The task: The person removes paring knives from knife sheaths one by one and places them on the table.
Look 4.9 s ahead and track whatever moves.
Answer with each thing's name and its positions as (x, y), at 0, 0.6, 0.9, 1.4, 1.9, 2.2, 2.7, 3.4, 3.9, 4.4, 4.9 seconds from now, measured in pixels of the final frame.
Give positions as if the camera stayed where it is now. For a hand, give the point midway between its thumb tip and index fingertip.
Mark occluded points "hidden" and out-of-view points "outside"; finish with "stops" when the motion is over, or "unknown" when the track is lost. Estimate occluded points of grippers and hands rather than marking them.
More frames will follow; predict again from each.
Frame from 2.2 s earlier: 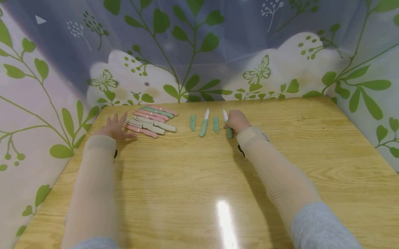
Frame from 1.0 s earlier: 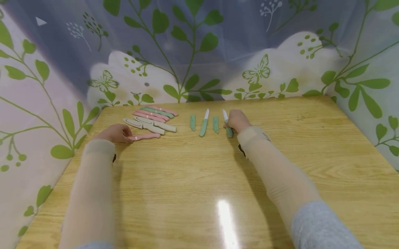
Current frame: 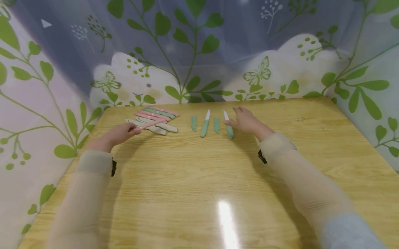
pink paring knife with white blade: (152, 124) (212, 121) (222, 127) (227, 130) (233, 133) stops
pink knife sheath: (140, 128) (200, 124) (211, 129) (219, 131) (223, 134) stops
left hand: (144, 133) (200, 128) (212, 132) (221, 133) (225, 136) stops
right hand: (228, 114) (231, 122) (228, 127) (227, 131) (230, 136) (230, 134) (231, 136) stops

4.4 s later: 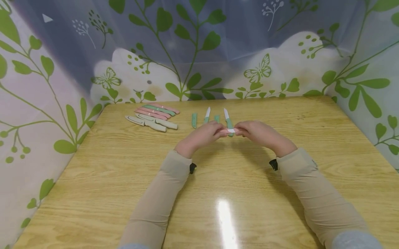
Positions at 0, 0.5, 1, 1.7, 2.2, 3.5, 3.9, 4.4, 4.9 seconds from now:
pink paring knife with white blade: (236, 131) (236, 131) (236, 130) (237, 130) (238, 129) (240, 129) (240, 129) (244, 127) (251, 118)
pink knife sheath: (223, 131) (223, 131) (222, 131) (222, 131) (221, 131) (220, 130) (219, 130) (218, 130) (215, 125)
left hand: (226, 133) (225, 134) (225, 133) (225, 133) (224, 133) (223, 133) (222, 133) (220, 132) (218, 126)
right hand: (233, 132) (234, 132) (234, 132) (236, 131) (237, 131) (238, 130) (239, 130) (243, 129) (249, 121)

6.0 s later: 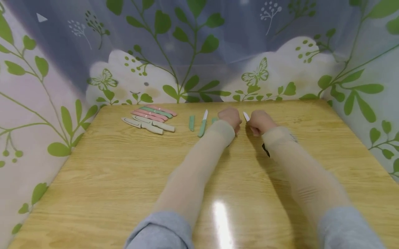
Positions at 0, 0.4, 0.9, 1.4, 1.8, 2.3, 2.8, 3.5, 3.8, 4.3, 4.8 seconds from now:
cream knife with steel blade: (148, 127) (148, 127) (148, 127) (148, 127) (148, 127) (148, 127) (148, 127) (148, 131) (149, 131) (153, 135) (182, 127)
cream knife sheath: (132, 122) (132, 122) (132, 122) (132, 122) (132, 122) (132, 122) (132, 122) (136, 129) (137, 133) (140, 138) (169, 130)
left hand: (236, 122) (232, 120) (233, 121) (232, 117) (188, 95) (148, 107) (143, 117) (142, 129) (140, 133) (144, 140) (172, 135)
right hand: (250, 127) (250, 130) (249, 131) (248, 131) (248, 131) (247, 131) (247, 130) (247, 130) (246, 129) (247, 129) (242, 115)

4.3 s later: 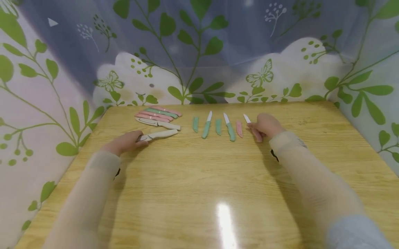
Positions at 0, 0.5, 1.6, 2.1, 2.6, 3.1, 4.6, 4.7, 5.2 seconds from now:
cream knife with steel blade: (157, 136) (186, 128) (234, 140) stops
cream knife sheath: (145, 138) (174, 131) (223, 141) stops
left hand: (149, 141) (176, 136) (225, 143) (224, 144) (226, 143) (226, 144) (225, 141) stops
right hand: (251, 131) (247, 116) (234, 141) (235, 141) (236, 140) stops

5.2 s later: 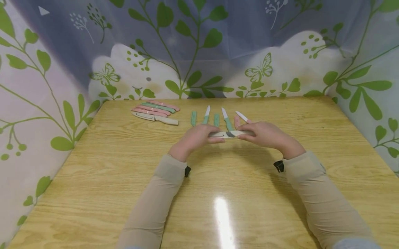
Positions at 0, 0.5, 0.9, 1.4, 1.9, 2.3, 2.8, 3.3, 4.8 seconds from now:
cream knife with steel blade: (234, 133) (235, 133) (235, 134) (236, 134) (238, 133) (240, 131) (242, 131) (242, 131) (247, 128)
right hand: (236, 133) (237, 134) (237, 134) (237, 134) (238, 133) (240, 132) (242, 132) (243, 131) (247, 128)

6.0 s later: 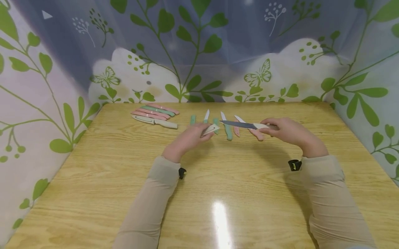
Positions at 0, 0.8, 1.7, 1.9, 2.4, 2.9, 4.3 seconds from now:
cream knife with steel blade: (254, 126) (274, 117) (275, 128) stops
cream knife sheath: (210, 129) (248, 118) hidden hidden hidden (260, 128) (260, 128)
left hand: (213, 130) (246, 125) (259, 122) (257, 125) (256, 123) unknown
right hand: (257, 128) (272, 119) (271, 131) (272, 132) (269, 132) stops

